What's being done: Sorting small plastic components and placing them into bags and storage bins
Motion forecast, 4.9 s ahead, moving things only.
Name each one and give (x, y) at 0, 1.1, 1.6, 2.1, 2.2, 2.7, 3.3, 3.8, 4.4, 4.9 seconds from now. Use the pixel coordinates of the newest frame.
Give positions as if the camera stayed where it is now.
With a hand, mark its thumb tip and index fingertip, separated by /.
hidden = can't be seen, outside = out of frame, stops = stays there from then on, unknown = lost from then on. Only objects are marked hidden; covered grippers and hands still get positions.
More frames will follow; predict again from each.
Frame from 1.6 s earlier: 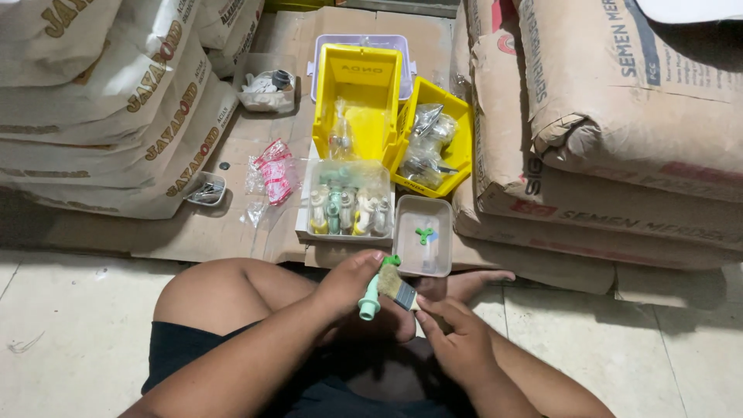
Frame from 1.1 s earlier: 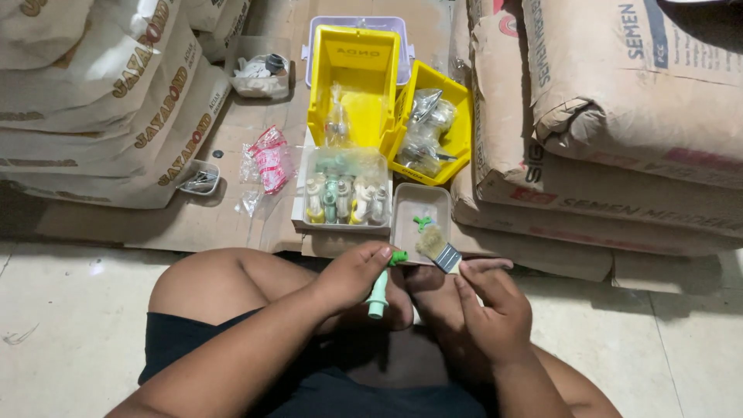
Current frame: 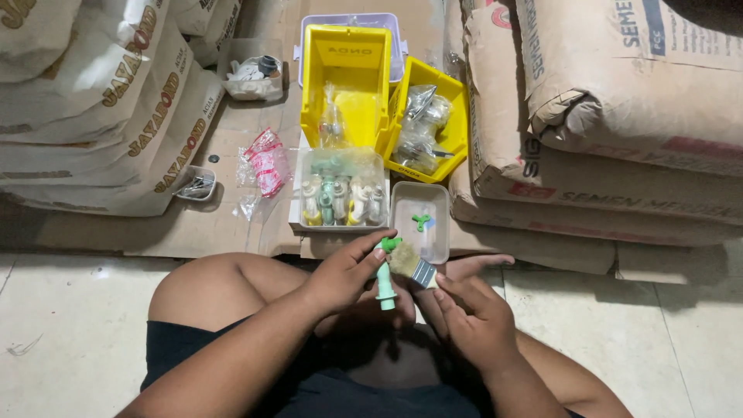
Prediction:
mint green plastic faucet: (384, 276) (392, 244) (393, 245) (390, 245) (389, 242) (386, 246) (374, 222) (367, 217) (362, 211) (364, 217)
small paintbrush with red tip: (423, 273) (427, 261) (410, 269) (432, 238) (412, 251) (402, 231) (423, 205) (396, 204) (384, 209) (384, 209)
left hand: (380, 257)/(395, 237) (395, 258)/(394, 234) (394, 259)/(393, 234) (389, 256)/(389, 233) (389, 255)/(389, 233) (389, 255)/(387, 232) (369, 224)/(368, 211) (362, 219)/(358, 210) (356, 216)/(352, 207) (352, 218)/(346, 196)
right hand: (439, 299)/(439, 280) (440, 284)/(442, 270) (428, 292)/(428, 282) (458, 266)/(461, 252) (442, 282)/(445, 268) (432, 264)/(435, 251) (453, 249)/(454, 225) (430, 238)/(432, 219) (431, 221)/(428, 217) (431, 218)/(427, 213)

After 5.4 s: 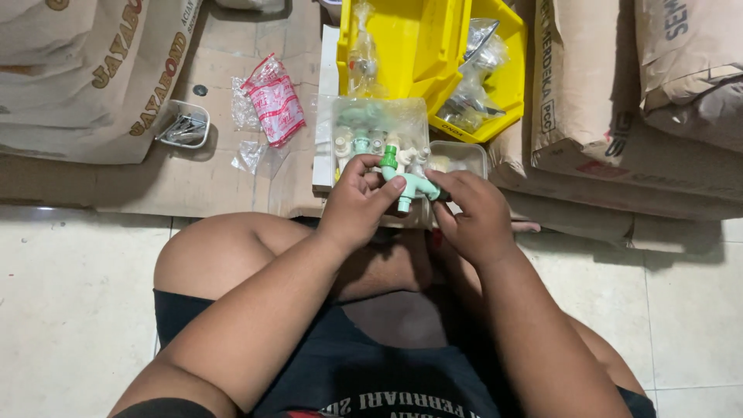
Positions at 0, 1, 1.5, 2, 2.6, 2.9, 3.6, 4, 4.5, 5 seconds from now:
mint green plastic faucet: (410, 183) (551, 188) (534, 222) (525, 229) (511, 241) (512, 246) (499, 256) (495, 259) (489, 268) (486, 264)
clear plastic bag: (378, 118) (485, 172) (501, 219) (503, 234) (484, 237) (491, 246) (483, 257) (483, 262) (473, 272) (473, 270)
left hand: (403, 180)/(389, 163) (460, 162)/(463, 153) (478, 204)/(483, 194) (482, 216)/(484, 211) (483, 244)/(487, 224) (486, 238)/(486, 232) (485, 247)/(493, 237) (481, 255)/(487, 249) (477, 268)/(481, 265) (484, 264)/(489, 250)
right hand: (435, 200)/(423, 173) (574, 228)/(542, 215) (565, 256)/(542, 231) (564, 259)/(537, 232) (539, 267)/(528, 230) (544, 268)/(532, 233) (510, 264)/(522, 247) (497, 272)/(504, 261) (496, 273)/(500, 262) (505, 264)/(504, 256)

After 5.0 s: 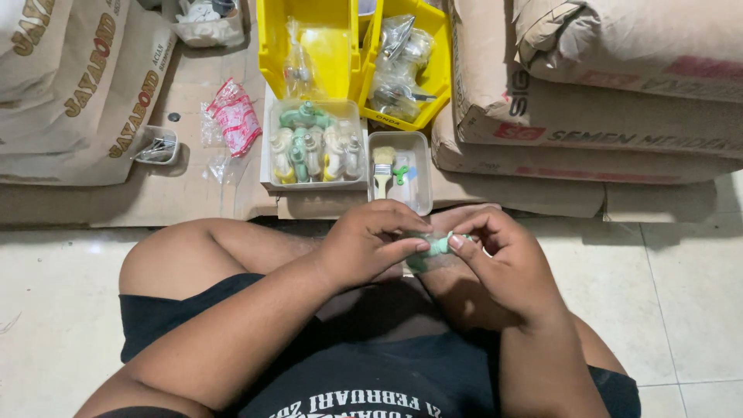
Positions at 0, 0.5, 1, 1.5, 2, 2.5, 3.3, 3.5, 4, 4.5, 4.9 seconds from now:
mint green plastic faucet: (432, 246) (425, 241) (429, 215) (440, 220) (431, 208) (432, 228) (434, 245) (426, 251) (410, 231) (404, 229) (400, 228)
clear plastic bag: (418, 253) (413, 246) (410, 238) (417, 260) (426, 244) (424, 260) (423, 277) (417, 292) (410, 268) (403, 263) (407, 261)
left hand: (425, 245)/(427, 230) (420, 256)/(422, 229) (425, 229)/(422, 205) (422, 221)/(427, 210) (424, 214)/(422, 197) (425, 210)/(423, 202) (435, 232)/(439, 207) (432, 244)/(436, 207) (411, 215)/(419, 183) (405, 215)/(409, 184) (404, 216)/(401, 184)
right hand: (453, 246)/(454, 239) (451, 247)/(454, 238) (448, 237)/(470, 208) (466, 226)/(479, 226) (441, 240)/(456, 234) (439, 246)/(453, 239) (444, 237)/(459, 231) (442, 242)/(456, 235) (414, 238)/(416, 232) (416, 232)/(422, 225) (453, 231)/(460, 238)

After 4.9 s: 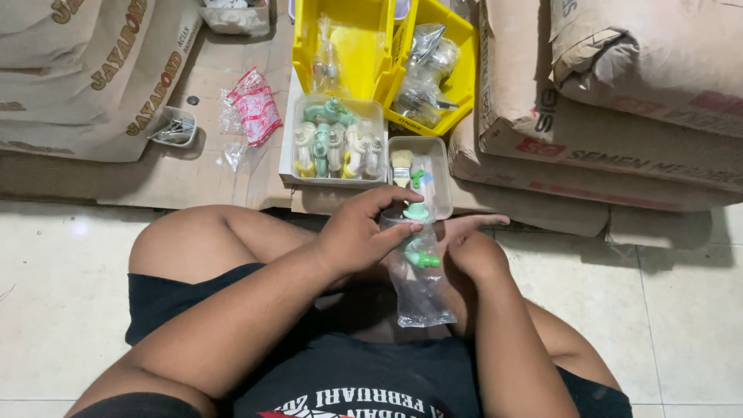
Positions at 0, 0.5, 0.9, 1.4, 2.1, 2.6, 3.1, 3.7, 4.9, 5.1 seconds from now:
mint green plastic faucet: (412, 238) (413, 237) (412, 227) (414, 190) (422, 200) (394, 217) (405, 238) (387, 234) (397, 194) (395, 196)
clear plastic bag: (417, 272) (418, 270) (421, 257) (405, 201) (406, 224) (367, 250) (408, 259) (391, 230) (422, 183) (423, 186)
left hand: (417, 227)/(417, 195) (415, 224)/(418, 194) (412, 215)/(416, 183) (425, 201)/(430, 171) (423, 198)/(432, 170) (413, 198)/(421, 176) (408, 197)/(405, 198) (409, 214)/(407, 212) (400, 216)/(409, 179) (394, 214)/(407, 184)
right hand: (454, 243)/(460, 250) (450, 233)/(465, 242) (455, 234)/(470, 241) (486, 202)/(494, 194) (440, 212)/(450, 195) (424, 214)/(427, 207) (427, 215)/(438, 218) (394, 236)/(411, 229) (451, 189)/(451, 183) (448, 195)/(481, 145)

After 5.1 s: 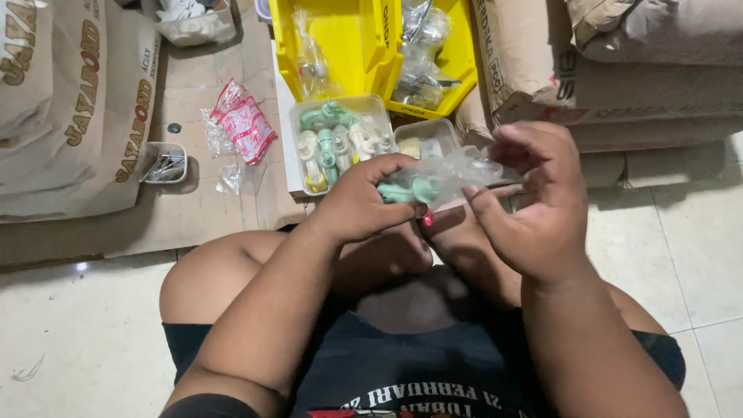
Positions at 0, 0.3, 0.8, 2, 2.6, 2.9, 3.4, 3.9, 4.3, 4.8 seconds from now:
mint green plastic faucet: (409, 192) (410, 191) (377, 161) (382, 167) (405, 184) (411, 190) (410, 189) (407, 191) (412, 187) (407, 182)
clear plastic bag: (441, 180) (439, 182) (374, 134) (408, 147) (435, 164) (441, 176) (438, 176) (438, 175) (438, 169) (439, 163)
green three-pronged faucet handle: (429, 162) (429, 162) (427, 163) (462, 111) (492, 142) (465, 167) (437, 172) (424, 174) (424, 165) (422, 159)
left hand: (413, 212)/(418, 176) (410, 210)/(420, 176) (385, 157)/(372, 140) (396, 183)/(391, 151) (412, 205)/(409, 168) (418, 210)/(418, 169) (417, 211)/(420, 169) (410, 214)/(416, 165) (409, 207)/(415, 159) (402, 206)/(405, 150)
right hand: (474, 188)/(505, 131) (471, 186)/(473, 168) (433, 177)/(434, 160) (486, 128)/(458, 92) (512, 162)/(511, 144) (509, 184)/(493, 163) (482, 179)/(476, 157) (458, 197)/(465, 125) (471, 180)/(477, 127) (474, 177)/(484, 136)

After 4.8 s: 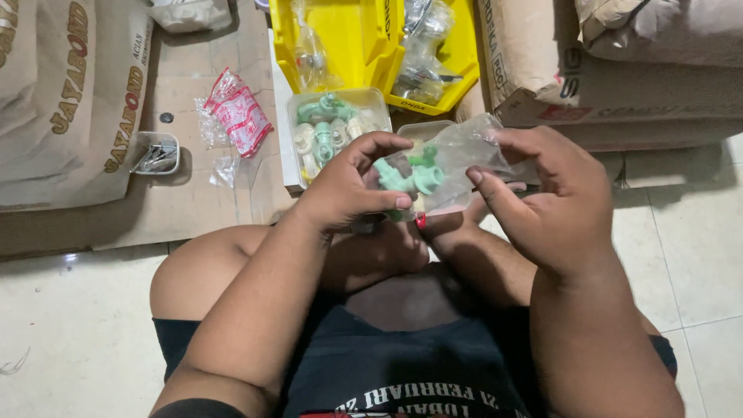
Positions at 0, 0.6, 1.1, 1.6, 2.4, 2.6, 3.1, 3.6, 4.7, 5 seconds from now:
mint green plastic faucet: (407, 181) (402, 169) (406, 168) (437, 201) (403, 190) (409, 188) (407, 191) (401, 193) stops
clear plastic bag: (441, 164) (443, 159) (445, 153) (430, 183) (420, 189) (424, 189) stops
green three-pronged faucet handle: (424, 158) (426, 163) (405, 160) hidden hidden hidden hidden hidden hidden hidden
left hand: (401, 206)/(406, 148) (393, 174)/(399, 140) (385, 160)/(391, 140) (437, 228)/(438, 164) (416, 202)/(411, 166) (419, 199)/(414, 172) (425, 189)/(421, 176) (422, 187)/(418, 180) (412, 184)/(409, 181) (419, 191)/(414, 186)
right hand: (477, 179)/(490, 138) (479, 182)/(487, 167) (489, 174)/(519, 145) (461, 191)/(454, 167) (452, 204)/(438, 181) (448, 201)/(443, 186) (432, 192)/(429, 177) (432, 192)/(427, 183) (435, 198)/(421, 188) (433, 197)/(427, 174)

